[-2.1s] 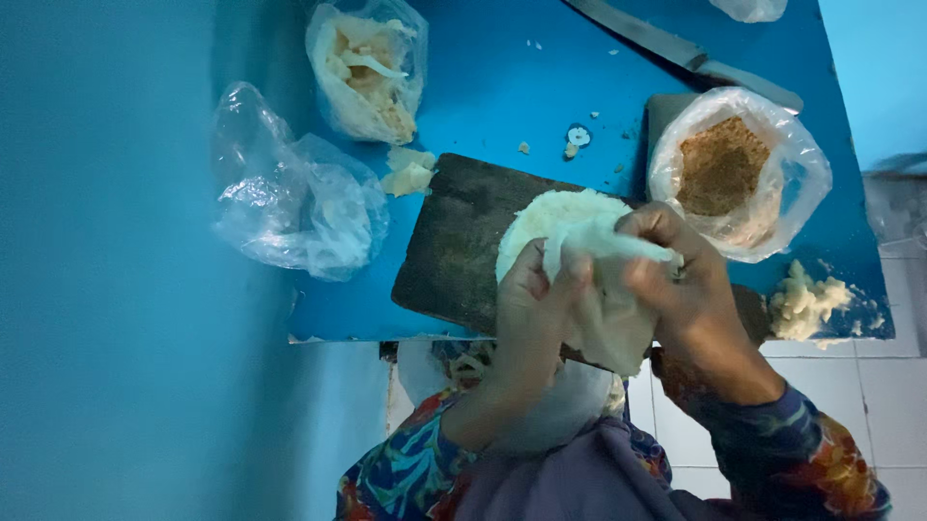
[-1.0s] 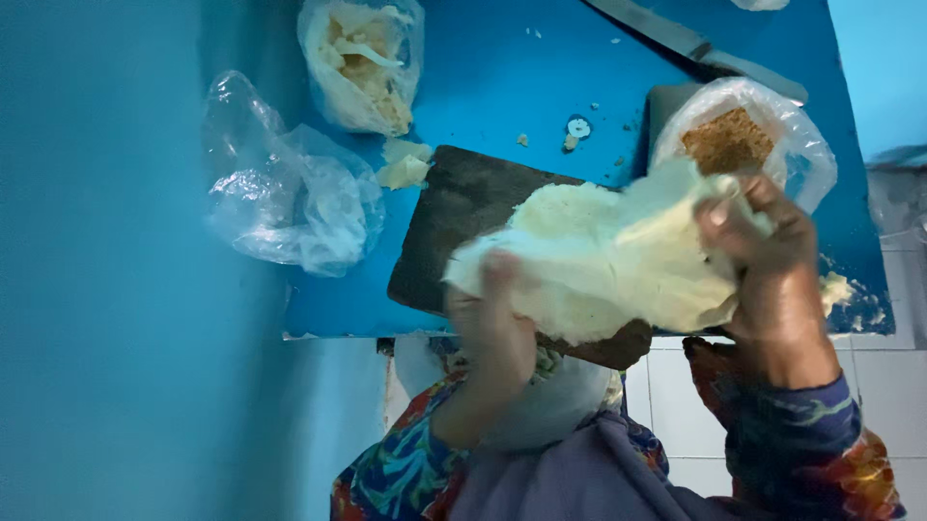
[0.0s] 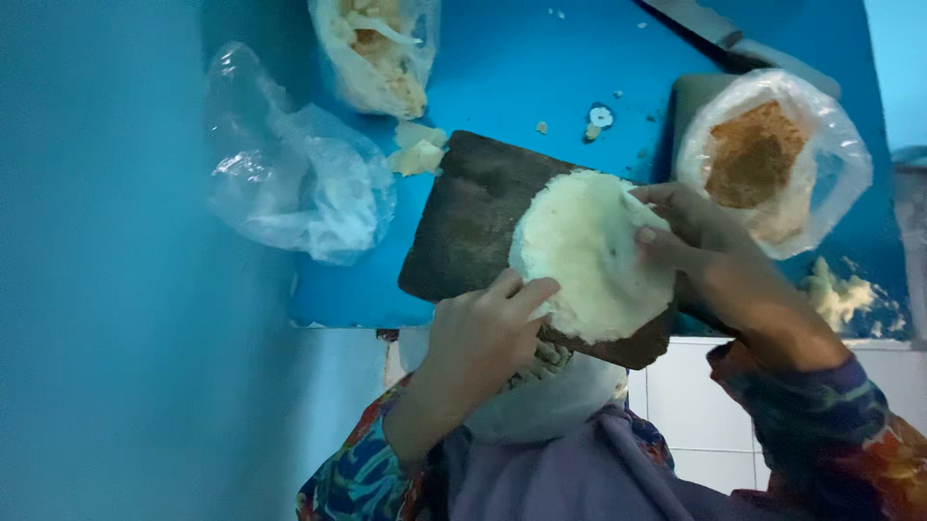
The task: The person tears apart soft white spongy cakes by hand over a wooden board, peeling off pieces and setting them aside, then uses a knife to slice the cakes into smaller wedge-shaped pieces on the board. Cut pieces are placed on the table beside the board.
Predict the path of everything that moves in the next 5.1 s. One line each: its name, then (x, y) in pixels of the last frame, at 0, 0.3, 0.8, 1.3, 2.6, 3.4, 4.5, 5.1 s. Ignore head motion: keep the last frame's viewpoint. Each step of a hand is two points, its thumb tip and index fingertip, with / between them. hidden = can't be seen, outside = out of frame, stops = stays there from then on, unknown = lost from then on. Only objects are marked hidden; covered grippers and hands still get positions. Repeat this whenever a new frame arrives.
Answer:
large kitchen knife: (727, 36) (727, 36) (727, 36) (727, 36) (727, 36) (710, 24) (634, 302) (611, 307)
thin round white cake sheet: (533, 301) (536, 309) (530, 315) (595, 271) (583, 257) (595, 248) hidden hidden
left hand: (542, 320)/(551, 289) (536, 317)/(544, 301) (539, 321)/(550, 293) (572, 254)/(572, 233) (535, 319)/(559, 316) (603, 363)/(638, 300) (587, 278)/(581, 215) (584, 281)/(578, 224)
right hand: (643, 232)/(630, 203) (650, 236)/(644, 208) (667, 222)/(677, 195) (648, 257)/(641, 238) (662, 320)/(640, 305) (754, 52)/(758, 27) (635, 402)/(653, 312) (590, 417)/(619, 324)

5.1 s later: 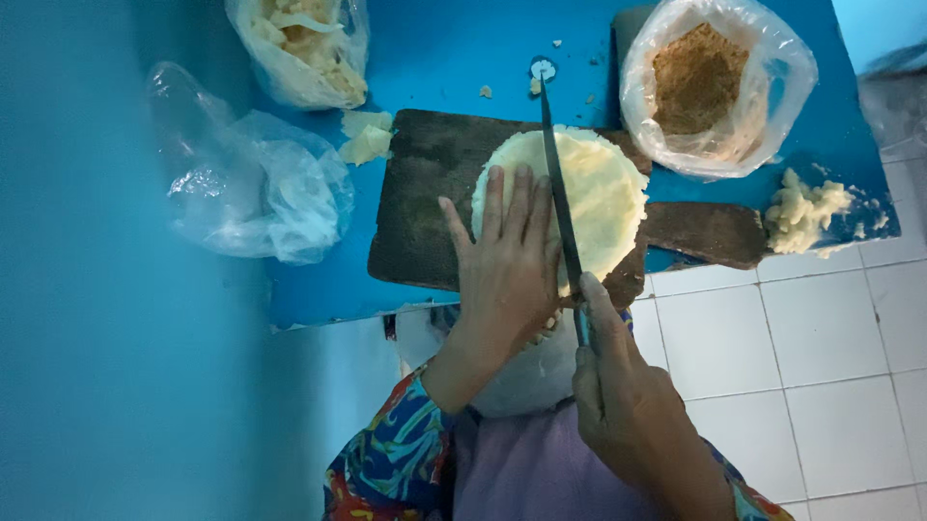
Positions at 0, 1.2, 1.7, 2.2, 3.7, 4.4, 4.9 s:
large kitchen knife: (571, 253) (564, 272) (586, 275) (570, 266) (567, 223) (560, 215) (554, 200)
left hand: (555, 239)/(539, 183) (548, 252)/(531, 197) (566, 262)/(550, 205) (558, 254)/(542, 194) (598, 265)/(551, 180) (569, 234)/(537, 166) (571, 242)/(539, 172)
right hand: (580, 369)/(593, 274) (589, 386)/(590, 288) (604, 392)/(625, 297) (580, 396)/(600, 290) (591, 356)/(609, 255) (585, 331)/(598, 227) (581, 313)/(594, 215)

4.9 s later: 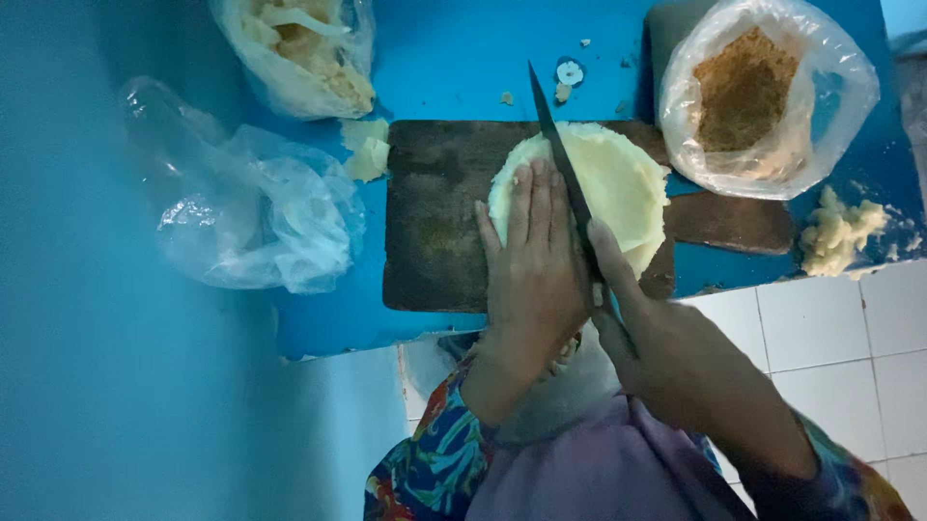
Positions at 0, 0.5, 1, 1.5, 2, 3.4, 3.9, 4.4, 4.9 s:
large kitchen knife: (582, 224) (589, 261) (589, 274) (578, 235) (582, 251) (574, 226) (592, 262) (593, 268) (570, 205)
left hand: (581, 246)/(551, 175) (585, 249)/(545, 179) (560, 228)/(538, 162) (566, 235)/(538, 171) (566, 240)/(539, 174) (566, 230)/(539, 165) (569, 234)/(544, 169) (561, 215)/(534, 151) (556, 216)/(532, 153)
right hand: (595, 323)/(608, 222) (602, 379)/(610, 276) (600, 391)/(610, 289) (591, 347)/(600, 244) (596, 369)/(602, 262) (584, 334)/(596, 234) (600, 372)/(610, 268) (598, 369)/(607, 262) (586, 293)/(589, 194)

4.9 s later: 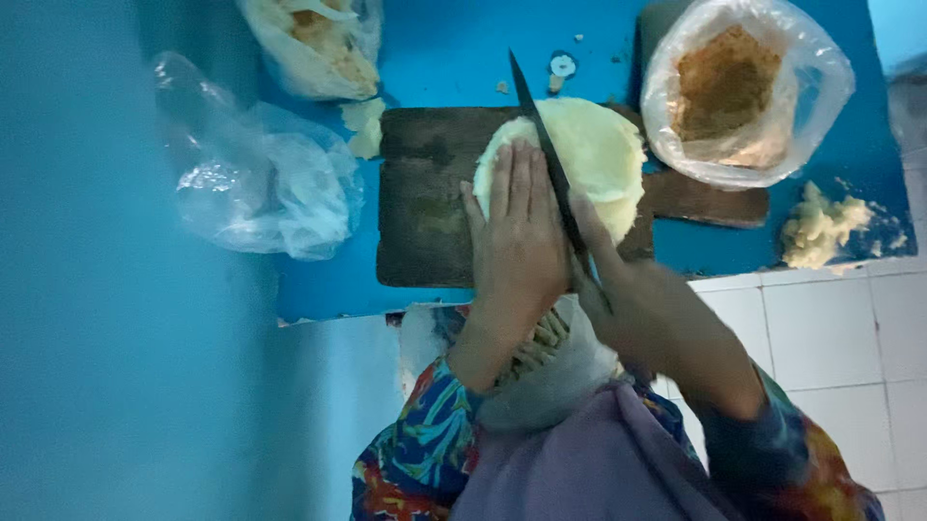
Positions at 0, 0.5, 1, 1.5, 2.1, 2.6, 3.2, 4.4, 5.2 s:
large kitchen knife: (565, 203) (570, 225) (592, 304) (617, 361) (556, 264) (690, 441) outside outside outside
half-round stack of white cakes: hidden hidden (507, 163) (507, 163) (507, 163) (514, 178) (527, 203) (403, 211) (403, 211)
half-round stack of white cakes: hidden hidden (604, 177) (604, 177) (604, 177) (604, 177) (604, 177) (590, 189) (580, 181)
left hand: (553, 214)/(533, 153) (552, 211)/(533, 152) (559, 202)/(536, 138) (563, 186)/(540, 125) (562, 196)/(541, 130) (559, 204)/(537, 138) (533, 172)/(492, 143) (545, 196)/(528, 161) (558, 187)/(554, 173)
right hand: (577, 287)/(583, 193) (586, 329)/(593, 229) (602, 399)/(620, 298) (634, 442)/(650, 351) (579, 293)/(597, 192) (654, 429)/(662, 350) outside (598, 116)/(558, 101) (584, 125)/(576, 74)

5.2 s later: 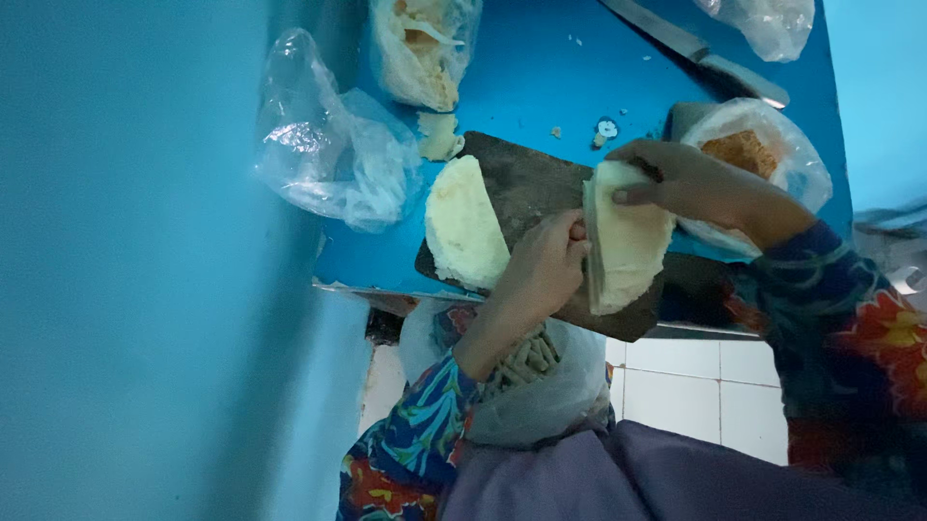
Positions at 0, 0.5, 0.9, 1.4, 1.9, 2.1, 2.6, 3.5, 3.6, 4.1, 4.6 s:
left hand: (586, 245)/(583, 233) (591, 226)/(585, 194) (590, 223)/(596, 194) (614, 238)/(603, 216) (594, 259)/(569, 202) (579, 274)/(568, 221) (577, 300)/(564, 245) (582, 299)/(581, 253) (583, 300)/(580, 257) (588, 241)/(576, 229) (638, 259)/(595, 206)
right hand: (615, 200)/(614, 159) (616, 206)/(608, 162) (622, 213)/(606, 174) (633, 212)/(632, 182) (610, 211)/(602, 161) (620, 217)/(610, 160) (627, 299)/(616, 279) (631, 306)/(619, 289) (624, 309)/(612, 293) (620, 246)/(610, 221) (640, 255)/(638, 223)

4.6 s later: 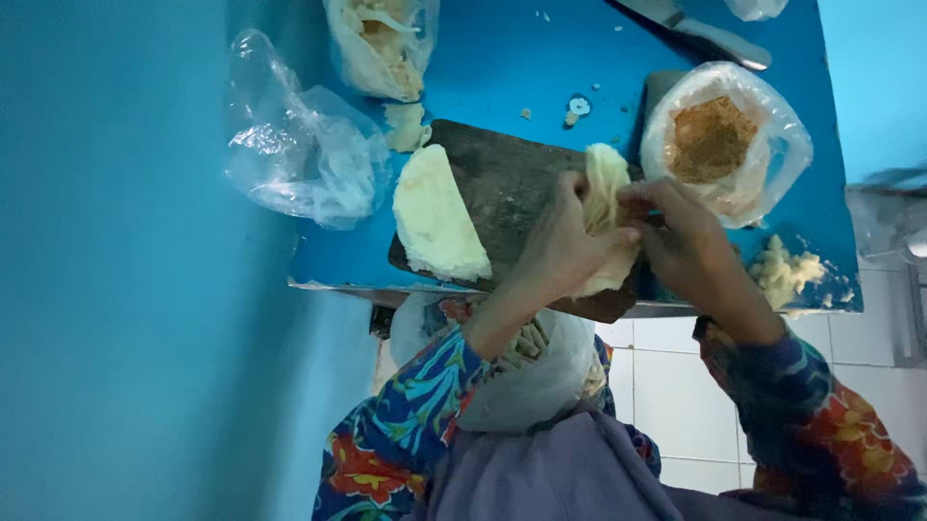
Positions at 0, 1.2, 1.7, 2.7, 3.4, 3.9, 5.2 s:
large kitchen knife: (671, 17) (671, 17) outside (605, 292) (598, 293) (592, 294) (586, 265)
half-round stack of white cakes: (607, 217) (570, 233) (572, 230) (571, 229) (572, 233) (573, 236) (560, 220)
left hand: (631, 235)/(584, 182) (539, 243)/(539, 215) (567, 254)/(543, 185) (572, 275)/(558, 215) (553, 287)/(554, 223) (576, 265)/(547, 208) (559, 251)/(538, 204)
right hand: (632, 229)/(627, 196) (745, 2)/(746, 7) (718, 30)/(740, 33) (617, 399)/(640, 321) (610, 409)/(622, 331) (599, 418)/(615, 336) (606, 366)/(611, 293)

